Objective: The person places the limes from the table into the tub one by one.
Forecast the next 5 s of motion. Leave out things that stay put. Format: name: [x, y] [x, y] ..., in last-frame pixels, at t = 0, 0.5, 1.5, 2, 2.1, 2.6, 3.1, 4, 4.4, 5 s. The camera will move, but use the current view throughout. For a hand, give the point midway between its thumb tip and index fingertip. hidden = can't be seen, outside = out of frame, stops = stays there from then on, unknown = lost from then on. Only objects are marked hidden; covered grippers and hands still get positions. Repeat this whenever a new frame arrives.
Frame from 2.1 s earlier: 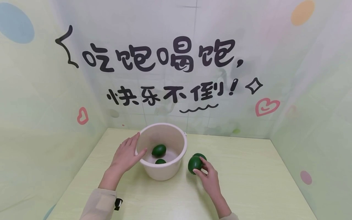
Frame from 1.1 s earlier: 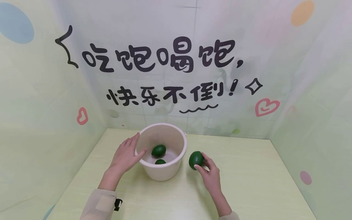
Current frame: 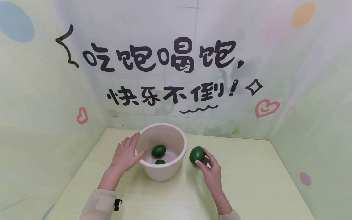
dark green lime: [197, 155] [197, 154] [195, 151] [194, 149] [194, 148] [191, 145] [188, 143] [185, 141] [184, 140] [182, 139]
right hand: [195, 154] [195, 153] [193, 150] [192, 148] [191, 147] [189, 144] [185, 142] [183, 139] [181, 138] [179, 138]

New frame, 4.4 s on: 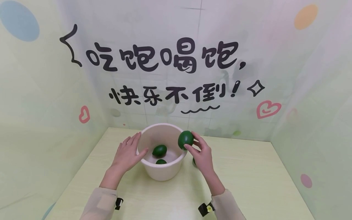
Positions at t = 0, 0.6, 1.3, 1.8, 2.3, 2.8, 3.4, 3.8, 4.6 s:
dark green lime: [186, 140] [184, 139] [183, 139] [181, 139] [180, 138] [179, 138] [177, 138] [173, 158] [173, 158]
right hand: [183, 138] [181, 138] [179, 136] [178, 136] [177, 136] [176, 136] [174, 136] [175, 135] [179, 136]

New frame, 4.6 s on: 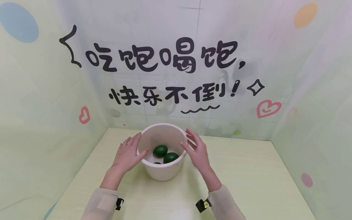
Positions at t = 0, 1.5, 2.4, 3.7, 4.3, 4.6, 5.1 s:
right hand: [179, 136] [191, 143] [197, 147] [197, 153] [196, 155] stops

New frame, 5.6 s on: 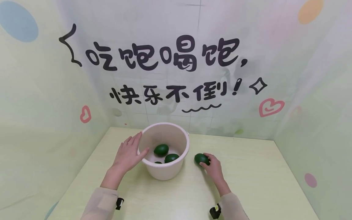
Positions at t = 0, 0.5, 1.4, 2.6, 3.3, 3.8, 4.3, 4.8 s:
dark green lime: [202, 160] [202, 160] [202, 160] [202, 157] [204, 157] [204, 156] [204, 154] [204, 152]
right hand: [198, 158] [197, 158] [197, 158] [198, 156] [200, 155] [201, 154] [201, 152] [201, 150]

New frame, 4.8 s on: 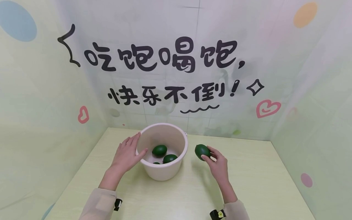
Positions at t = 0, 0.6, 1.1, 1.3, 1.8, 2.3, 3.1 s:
dark green lime: [202, 152] [202, 150] [201, 147] [201, 145] [197, 141] [192, 141] [185, 139]
right hand: [199, 150] [200, 148] [199, 145] [199, 143] [194, 140] [189, 139] [183, 137]

